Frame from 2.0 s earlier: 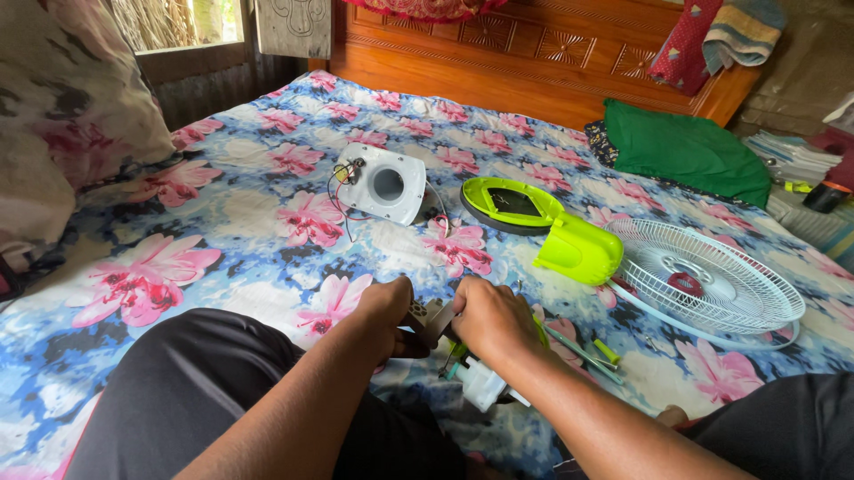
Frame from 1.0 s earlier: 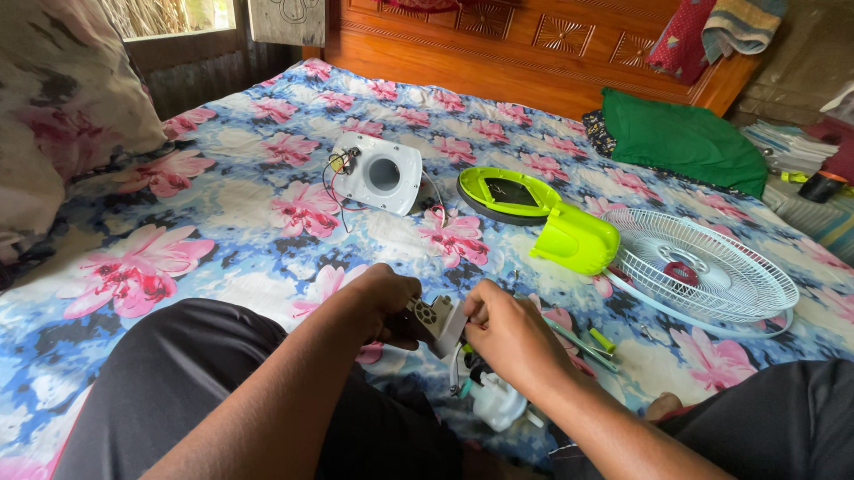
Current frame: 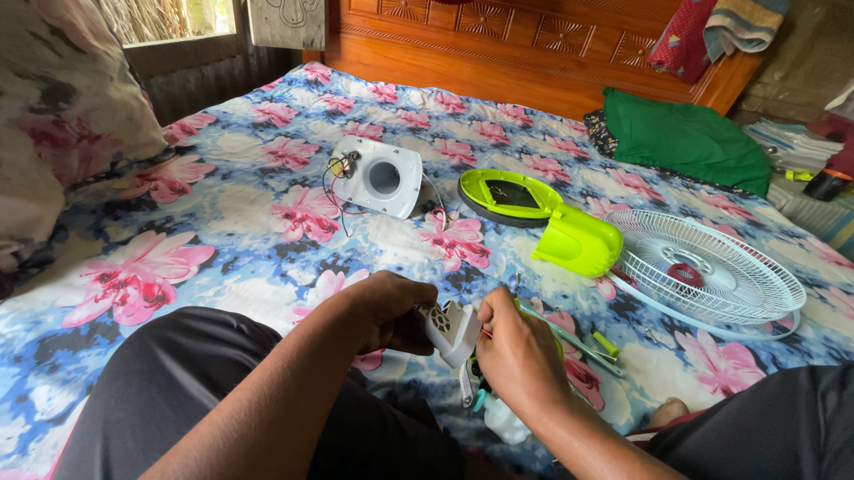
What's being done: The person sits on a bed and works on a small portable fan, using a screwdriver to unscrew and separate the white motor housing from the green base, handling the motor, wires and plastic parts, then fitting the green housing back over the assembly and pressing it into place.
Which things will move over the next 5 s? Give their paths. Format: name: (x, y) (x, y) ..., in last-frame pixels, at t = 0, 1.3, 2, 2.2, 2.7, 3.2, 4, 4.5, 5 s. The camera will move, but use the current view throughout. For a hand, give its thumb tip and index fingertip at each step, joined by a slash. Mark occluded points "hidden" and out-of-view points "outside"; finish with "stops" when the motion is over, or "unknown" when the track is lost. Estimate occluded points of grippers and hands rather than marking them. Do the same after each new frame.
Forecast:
fan motor assembly with white bracket and wires: (480, 371) (473, 331) (474, 311) (471, 312) (464, 314) (466, 318) (470, 310) (471, 325) (483, 339)
left hand: (439, 298)/(438, 312) (400, 298)/(402, 315) (393, 302)/(399, 319) (394, 303)/(398, 322) (386, 311)/(397, 328) (389, 312)/(400, 328) (390, 310)/(397, 328) (395, 316)/(404, 331) (397, 304)/(404, 321)
right hand: (484, 330)/(489, 311) (451, 313)/(455, 305) (449, 272)/(436, 268) (445, 291)/(441, 284) (440, 296)/(444, 281) (443, 301)/(455, 288) (431, 302)/(427, 297) (429, 309)/(432, 300) (452, 320)/(450, 313)

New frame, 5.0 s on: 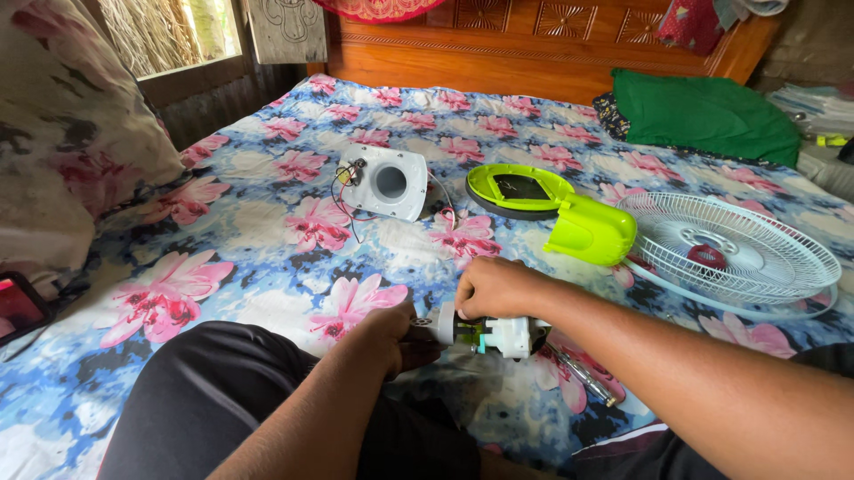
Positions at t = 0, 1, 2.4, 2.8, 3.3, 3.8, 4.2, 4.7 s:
fan motor assembly with white bracket and wires: (500, 335) (517, 337) stops
left hand: (413, 306)/(421, 321) (432, 321)/(436, 331) (268, 269)/(278, 267) (403, 297)/(421, 277) (424, 319)/(435, 321) (379, 300)/(382, 298) (462, 302)/(451, 318) (470, 312)/(445, 327)
right hand: (466, 318)/(464, 311) (525, 267)/(527, 257) (531, 290)/(519, 296) (530, 288)/(518, 294) (529, 292)/(517, 295) (539, 287)/(526, 293) (534, 287)/(523, 294) (532, 290)/(524, 296)

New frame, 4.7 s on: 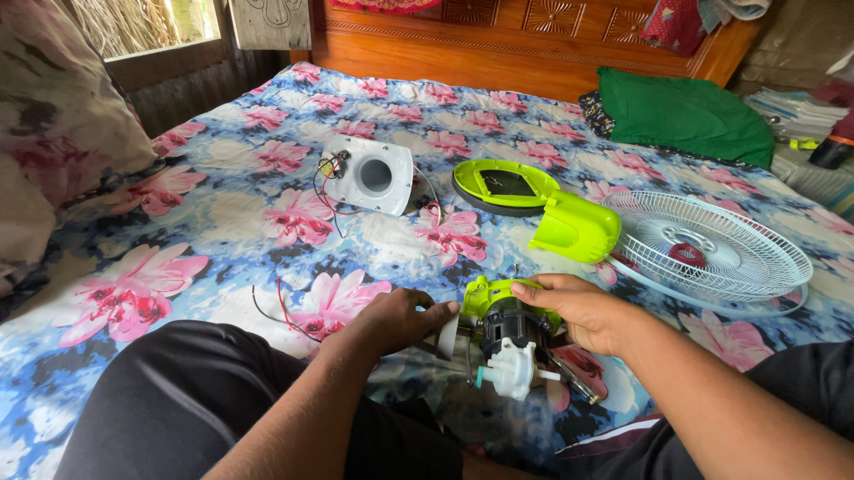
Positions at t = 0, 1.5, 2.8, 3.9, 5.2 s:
fan motor assembly with white bracket and wires: (506, 331) (473, 316) (412, 264) (407, 246) (425, 257)
lime green motor cover: (576, 227) (576, 227) (570, 232) (569, 189) (499, 235)
left hand: (455, 309)/(429, 324) (472, 276)/(478, 306) (381, 237)/(415, 253) (359, 219)/(413, 225) (395, 228)/(425, 238)
right hand: (517, 287)/(509, 293) (479, 297)/(475, 283) (605, 218)/(584, 249) (622, 180)/(581, 188) (546, 206)/(523, 214)

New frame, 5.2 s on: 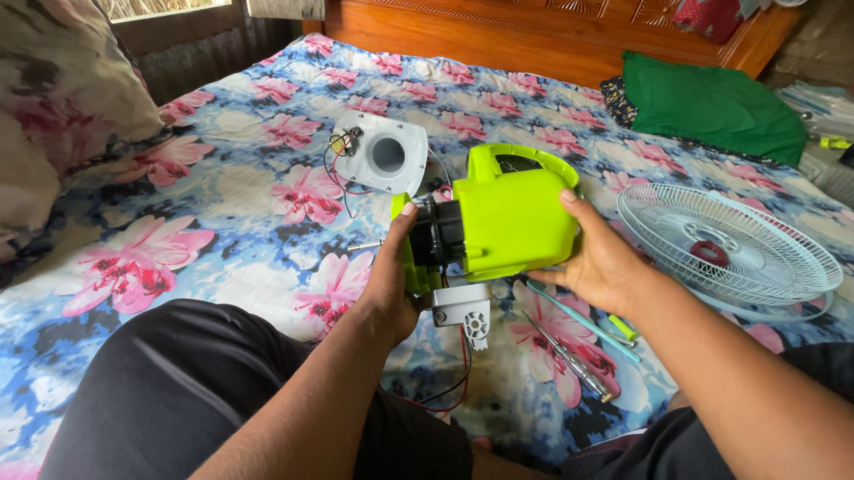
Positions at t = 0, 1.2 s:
fan motor assembly with white bracket and wires: (438, 243) (444, 300)
lime green motor cover: (515, 223) (477, 247)
left hand: (408, 211)/(438, 223) (427, 224)/(453, 234)
right hand: (567, 196)/(541, 202) (520, 224)/(498, 223)

